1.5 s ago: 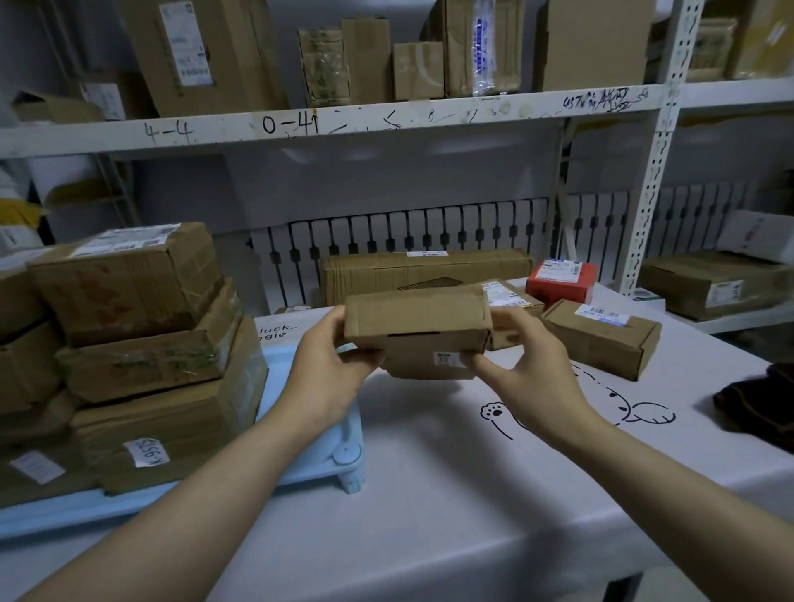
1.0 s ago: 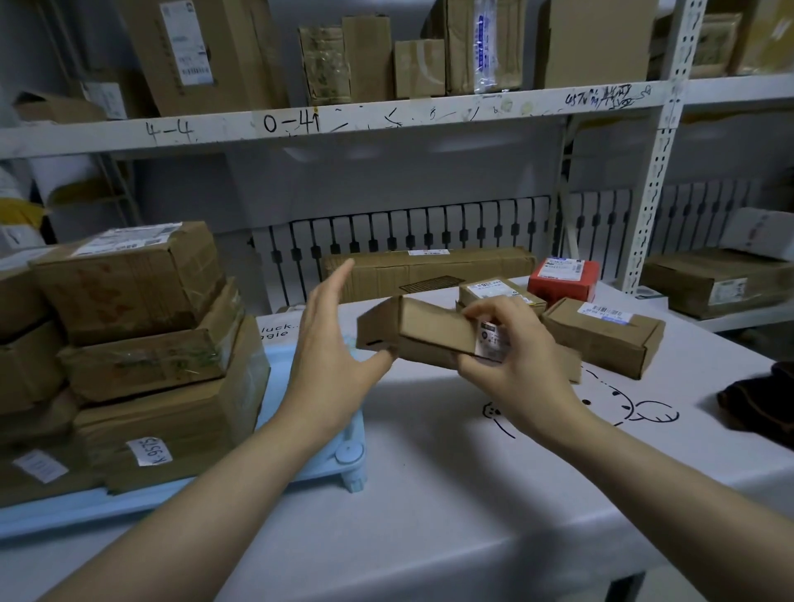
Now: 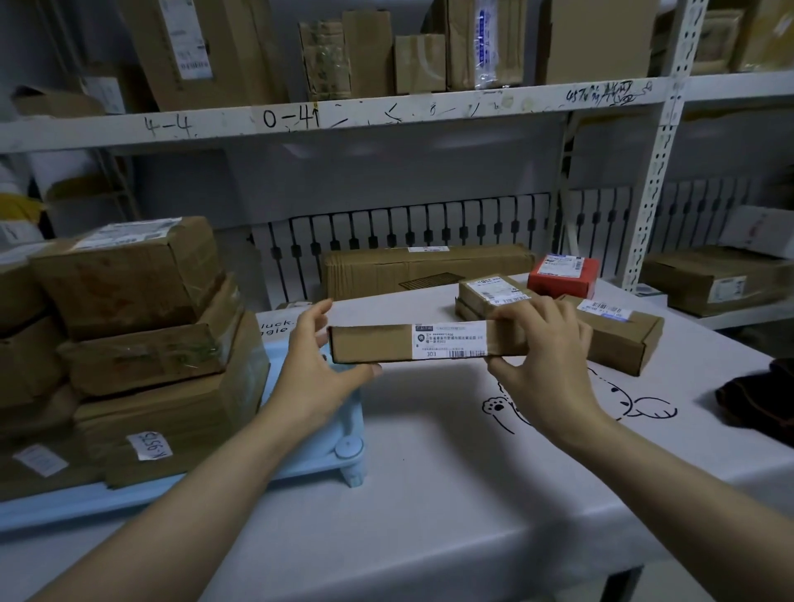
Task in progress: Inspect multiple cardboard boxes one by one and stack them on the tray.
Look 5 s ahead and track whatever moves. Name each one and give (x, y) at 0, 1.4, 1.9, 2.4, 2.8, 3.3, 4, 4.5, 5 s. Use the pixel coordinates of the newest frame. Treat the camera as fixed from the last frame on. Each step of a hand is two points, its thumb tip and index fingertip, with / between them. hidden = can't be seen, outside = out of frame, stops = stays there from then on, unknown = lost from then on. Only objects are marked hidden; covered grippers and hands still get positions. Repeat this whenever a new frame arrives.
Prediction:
flat wide cardboard box with white label: (426, 340) (425, 330) (406, 347) (403, 337) (343, 232) outside outside outside (74, 220)
left hand: (382, 366)/(338, 298) (347, 346)/(352, 339) (384, 357)/(387, 351) (364, 325)/(367, 320) (311, 242)/(309, 232) outside outside outside outside/(26, 74)
right hand: (493, 358)/(492, 323) (484, 377)/(487, 327) (467, 329)/(465, 363) (456, 326)/(441, 333) (386, 225)/(370, 219) outside outside outside (131, 201)/(106, 198)

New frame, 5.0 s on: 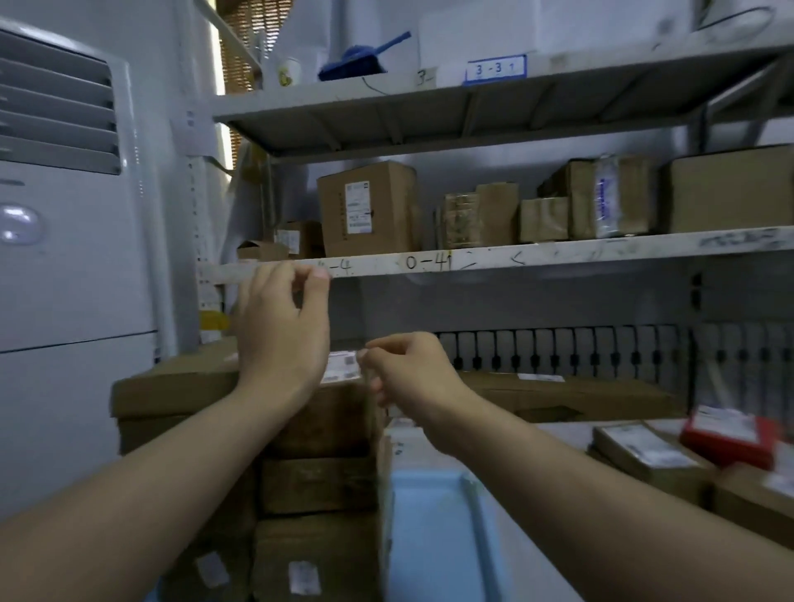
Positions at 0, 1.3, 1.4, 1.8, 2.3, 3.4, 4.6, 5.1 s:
cardboard box with blue-marked barcode label: (759, 499) outside outside (778, 567) (659, 520) (627, 523) (642, 517) (642, 515)
left hand: (318, 258)/(326, 274) (680, 541)/(685, 551) (677, 541)/(682, 551) (696, 526)/(678, 560) (606, 520)/(603, 510) (600, 566)/(578, 494) (587, 537)/(578, 478) (581, 540)/(556, 466)
right hand: (365, 357)/(355, 358) (784, 543)/outside (786, 546)/outside (743, 573)/(781, 535) (661, 525)/(654, 520) outside/(643, 534) (641, 552)/(659, 451) (651, 550)/(650, 482)

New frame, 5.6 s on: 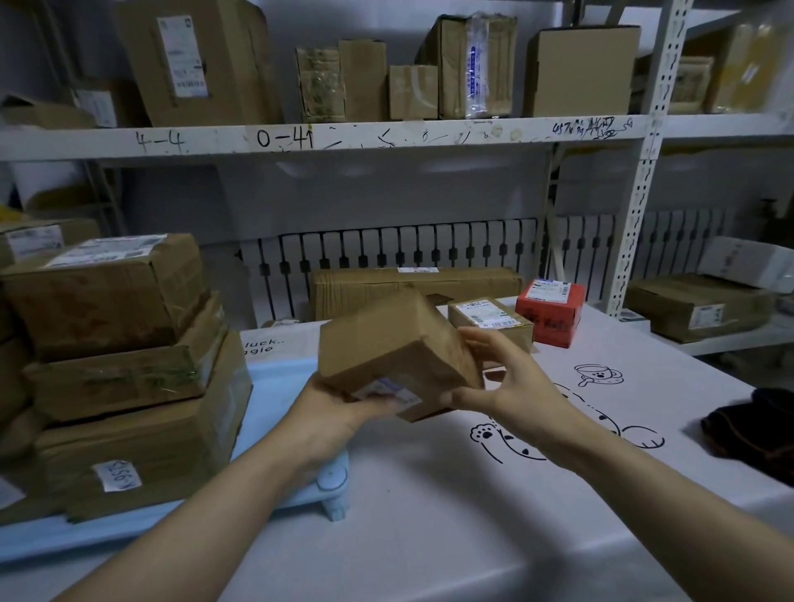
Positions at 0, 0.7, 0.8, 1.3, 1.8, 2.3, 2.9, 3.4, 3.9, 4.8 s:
cardboard box with blue-marked barcode label: (399, 354) (422, 361) (422, 364) (411, 356) (419, 374) (422, 372) (408, 348) (405, 348) (367, 280) (164, 234)
left hand: (399, 409)/(393, 373) (398, 387)/(380, 295) (403, 394)/(407, 310) (367, 389)/(380, 326) (363, 415)/(388, 363) (361, 410)/(393, 361) (386, 349)/(371, 341) (362, 332)/(380, 357) (317, 287)/(289, 257) (0, 245)/outside
right hand: (440, 397)/(452, 330) (449, 390)/(464, 332) (444, 391)/(455, 334) (486, 354)/(465, 334) (466, 381)/(444, 372) (471, 387)/(440, 367) (472, 325)/(443, 349) (444, 360)/(428, 337) (383, 272)/(373, 277) (78, 150)/(126, 191)

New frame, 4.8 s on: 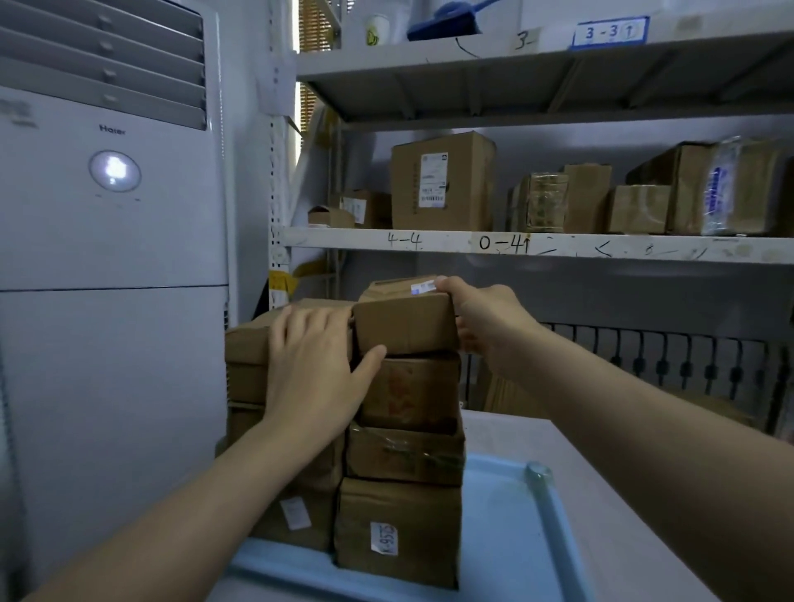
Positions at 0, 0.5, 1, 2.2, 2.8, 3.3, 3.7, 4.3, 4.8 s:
cardboard box with blue-marked barcode label: (404, 317) (402, 318) (481, 342) stops
small taped cardboard box with large white label: outside outside outside (771, 495) outside outside outside outside outside
left hand: (386, 338)/(359, 307) (374, 327)/(352, 305) (595, 453)/(576, 402) (742, 583)/(701, 581) (700, 486)/(629, 476) (713, 502)/(705, 518) (762, 546)/(734, 551) (746, 561)/(705, 532) outside/(667, 489)
right hand: (434, 273)/(443, 299) (455, 286)/(444, 318) (592, 413)/(576, 424) (724, 497)/outside outside outside outside/(773, 518) (788, 589)/(734, 526) outside/(766, 496)

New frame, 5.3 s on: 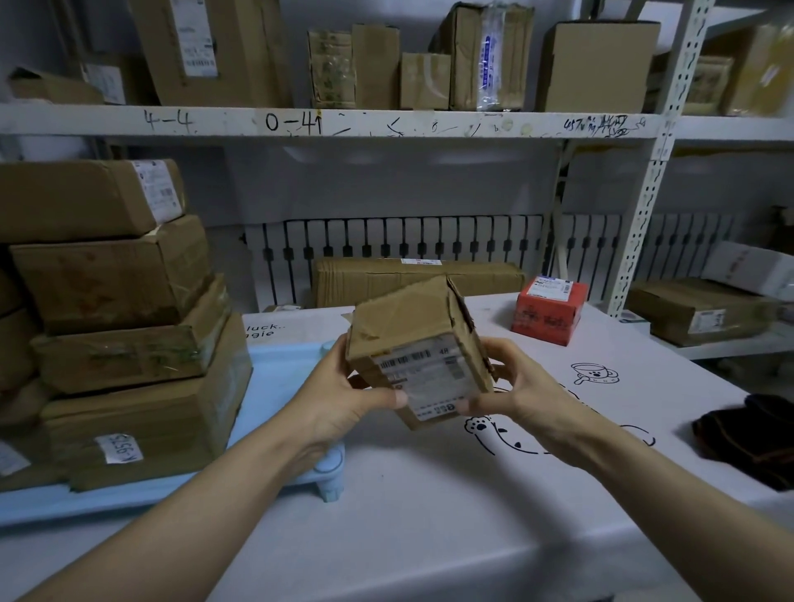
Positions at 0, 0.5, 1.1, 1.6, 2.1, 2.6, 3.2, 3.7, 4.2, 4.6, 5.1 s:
small taped cardboard box with large white label: (419, 351) (443, 348) (448, 340) (437, 348) (423, 346) (431, 337) (443, 354) (430, 348) (426, 351) (431, 359) (432, 339)
left hand: (403, 407)/(389, 345) (409, 379)/(377, 278) (424, 380)/(430, 295) (419, 392)/(397, 316) (415, 395)/(390, 323) (407, 368)/(362, 307) (412, 374)/(430, 288) (407, 397)/(392, 324) (422, 384)/(397, 348) (421, 354)/(410, 379) (418, 334)/(413, 336)
right hand: (460, 413)/(459, 346) (467, 385)/(488, 314) (455, 374)/(485, 271) (459, 392)/(468, 319) (455, 389)/(465, 306) (472, 387)/(482, 330) (464, 384)/(466, 318) (458, 382)/(495, 283) (465, 354)/(470, 312) (473, 344)/(464, 332) (457, 325)/(449, 336)

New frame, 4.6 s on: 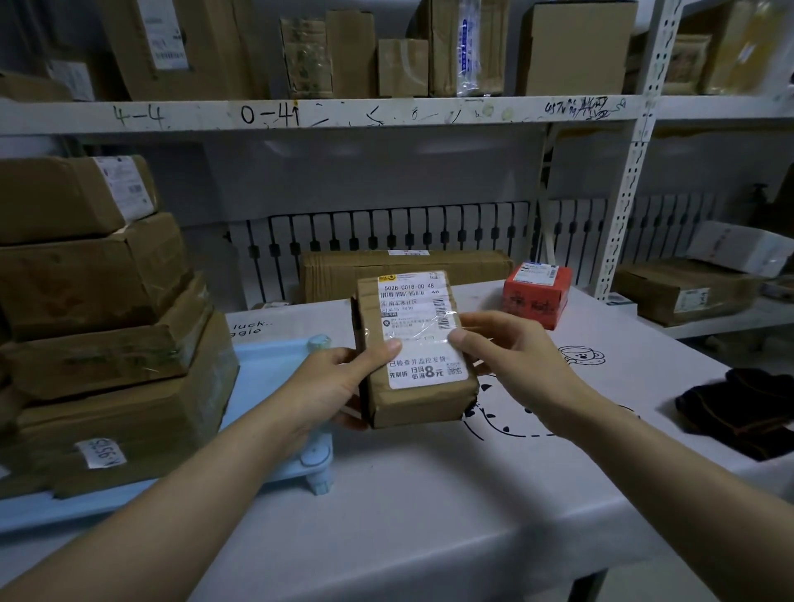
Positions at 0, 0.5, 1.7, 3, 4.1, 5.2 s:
small taped cardboard box with large white label: (414, 348) (414, 327) (420, 322) outside outside hidden
left hand: (403, 343)/(394, 369) (398, 323)/(395, 326) (432, 419)/(397, 331) outside outside (479, 366)/(468, 342)
right hand: (455, 331)/(446, 319) (438, 312)/(433, 325) (455, 328)/(418, 335) outside outside (545, 324)/(558, 329)

